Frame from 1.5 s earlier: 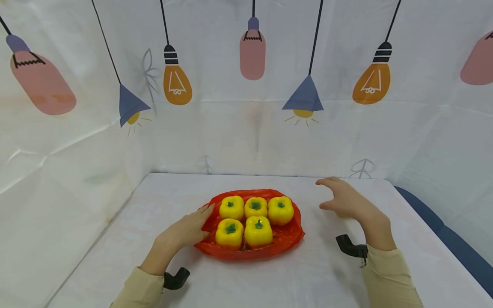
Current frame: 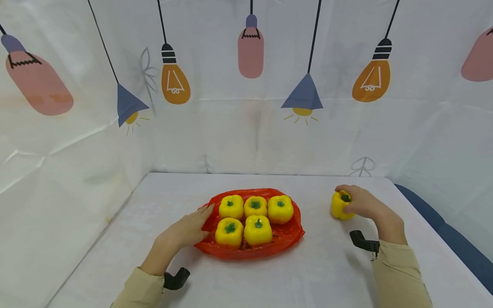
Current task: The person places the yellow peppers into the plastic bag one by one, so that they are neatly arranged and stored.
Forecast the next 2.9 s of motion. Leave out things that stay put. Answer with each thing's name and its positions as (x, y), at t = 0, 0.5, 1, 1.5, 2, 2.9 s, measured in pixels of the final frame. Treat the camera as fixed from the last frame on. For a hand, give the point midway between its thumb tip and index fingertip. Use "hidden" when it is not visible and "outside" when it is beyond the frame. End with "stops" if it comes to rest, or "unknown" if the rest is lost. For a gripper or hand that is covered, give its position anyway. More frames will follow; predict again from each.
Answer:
yellow bell pepper: (342, 205) (335, 204) (324, 199) (308, 202) (285, 220) (281, 233)
right hand: (343, 203) (335, 203) (324, 198) (306, 203) (282, 221) (279, 234)

